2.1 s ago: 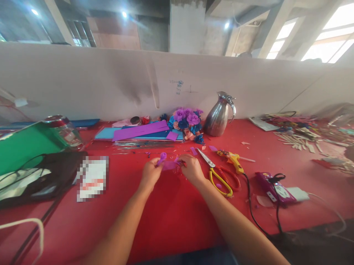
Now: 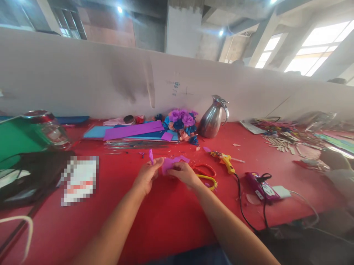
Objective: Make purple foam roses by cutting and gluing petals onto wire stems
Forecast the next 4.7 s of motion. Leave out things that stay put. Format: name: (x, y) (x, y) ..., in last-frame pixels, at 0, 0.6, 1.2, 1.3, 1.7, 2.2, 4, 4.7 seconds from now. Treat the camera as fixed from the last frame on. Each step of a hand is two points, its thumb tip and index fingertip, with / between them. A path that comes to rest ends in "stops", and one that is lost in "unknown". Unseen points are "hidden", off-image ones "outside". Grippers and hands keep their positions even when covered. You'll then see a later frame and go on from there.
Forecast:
purple foam rosebud on wire stem: (152, 156) (158, 159) (162, 162) (162, 161) (163, 162) (165, 164) hidden (165, 152)
yellow hot glue gun: (225, 159) (227, 160) (207, 164) (196, 172) (187, 176) (187, 175) (223, 161) (223, 161)
purple foam petal: (168, 165) (166, 179) (166, 179) (166, 179) (166, 179) (166, 179) (170, 172) (176, 153)
left hand: (165, 159)/(166, 162) (169, 171)/(165, 171) (166, 174)/(164, 175) (166, 174)/(164, 175) (162, 175)/(164, 175) (163, 178)/(162, 178) unknown
right hand: (168, 172)/(167, 173) (226, 165)/(228, 164) (205, 173)/(206, 172) (194, 179)/(198, 183) (187, 184)/(193, 190) (187, 183)/(195, 187) (173, 173)/(171, 173) (180, 152)/(180, 160)

